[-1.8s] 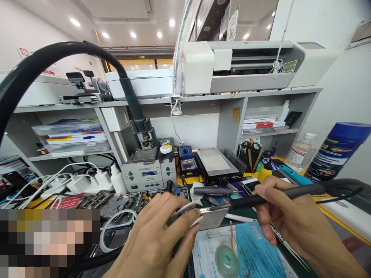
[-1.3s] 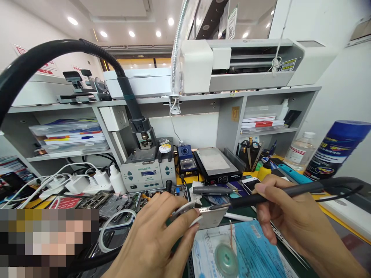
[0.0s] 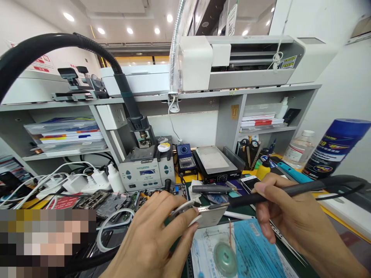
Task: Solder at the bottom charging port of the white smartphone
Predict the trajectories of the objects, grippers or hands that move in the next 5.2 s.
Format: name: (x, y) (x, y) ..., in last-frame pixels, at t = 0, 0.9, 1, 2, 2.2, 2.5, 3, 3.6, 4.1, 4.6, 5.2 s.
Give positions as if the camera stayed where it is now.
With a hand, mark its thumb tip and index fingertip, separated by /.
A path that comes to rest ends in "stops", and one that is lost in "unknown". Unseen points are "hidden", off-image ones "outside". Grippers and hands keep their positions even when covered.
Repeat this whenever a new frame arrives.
black soldering iron: (272, 195) (272, 194) (272, 194) (272, 194) (272, 193) (273, 193) (273, 191) (249, 192) (247, 193) (250, 194) (260, 197)
white spool of solder wire: (183, 215) (183, 215) (183, 215) (183, 215) (184, 215) (184, 215) (184, 216) (183, 217) (180, 223) (179, 228) (198, 248)
left hand: (189, 220)/(202, 213) (190, 221)/(202, 213) (190, 220)/(202, 213) (189, 222)/(202, 214) (188, 222)/(202, 213) (188, 221)/(201, 213) (189, 222)/(201, 213) (188, 224)/(200, 213) (178, 227)/(187, 210) (173, 236)/(181, 209) (196, 253)/(202, 226)
right hand: (251, 180)/(266, 199) (251, 184)/(268, 201) (252, 183)/(268, 201) (253, 180)/(265, 200) (254, 179)/(267, 199) (253, 180)/(267, 200) (256, 179)/(265, 197) (244, 181)/(239, 188) (243, 182)/(243, 194) (244, 183)/(242, 195) (246, 185)/(228, 180)

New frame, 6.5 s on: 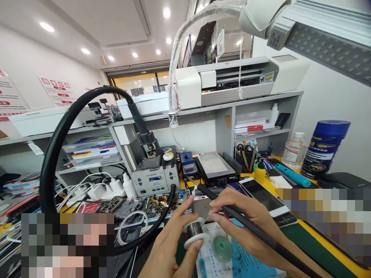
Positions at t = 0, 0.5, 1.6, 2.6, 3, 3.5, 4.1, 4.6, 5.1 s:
black soldering iron: (230, 211) (234, 205) (233, 201) (231, 201) (232, 201) (232, 201) (232, 196) (248, 186) (246, 187)
white spool of solder wire: (195, 231) (194, 232) (179, 211) stops
left hand: (200, 237)/(202, 220) (199, 238)/(201, 217) (175, 223)/(194, 206) (169, 226)/(193, 203) (168, 228)/(194, 204) (169, 226)/(195, 206) stops
right hand: (217, 214)/(211, 209) (225, 210)/(219, 208) (215, 202)/(213, 194) (215, 202)/(213, 196) (214, 201)/(212, 195) (214, 202)/(212, 196) (217, 198)/(216, 190) (240, 179)/(239, 184) (237, 182)/(238, 187)

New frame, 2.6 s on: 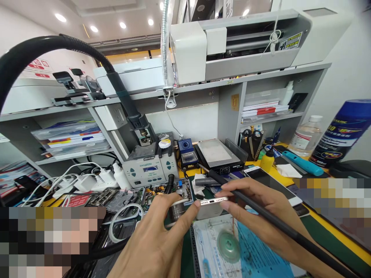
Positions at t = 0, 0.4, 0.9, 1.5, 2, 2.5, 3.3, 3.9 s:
black soldering iron: (246, 199) (247, 200) (247, 199) (248, 193) (274, 183) (271, 184) (274, 194) (273, 194)
right hand: (224, 200)/(221, 192) (223, 199)/(221, 191) (223, 200)/(220, 192) (228, 195)/(226, 185) (263, 174)/(259, 178) (258, 177)/(256, 182) (261, 196)/(258, 191) (261, 198)/(261, 194)

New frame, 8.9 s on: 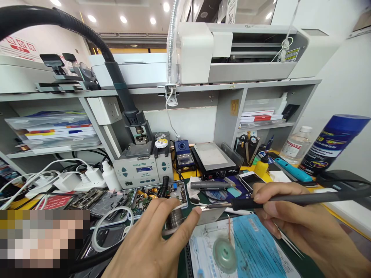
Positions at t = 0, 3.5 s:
black soldering iron: (279, 201) (275, 235)
right hand: (263, 203)/(258, 203) (270, 235)/(266, 235)

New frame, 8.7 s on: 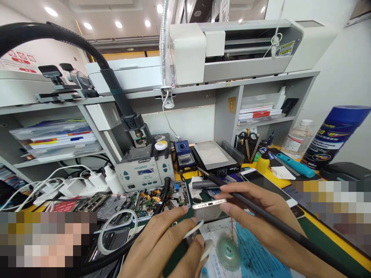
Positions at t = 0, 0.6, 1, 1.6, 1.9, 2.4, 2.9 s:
black soldering iron: (246, 202) (250, 193) (258, 198) (259, 191) (261, 205) (257, 208) (259, 204)
white spool of solder wire: (196, 242) (193, 242) (199, 218) (199, 226) (199, 228) (199, 232) (198, 226)
left hand: (192, 249)/(201, 243) (194, 251)/(200, 239) (198, 221)/(203, 210) (200, 234)/(206, 226) (199, 236)/(206, 228) stops
right hand: (223, 203)/(219, 190) (218, 190)/(213, 176) (219, 190)/(214, 174) (229, 187)/(227, 167) (222, 203)/(217, 179) (218, 207)/(211, 188) (225, 207)/(217, 189)

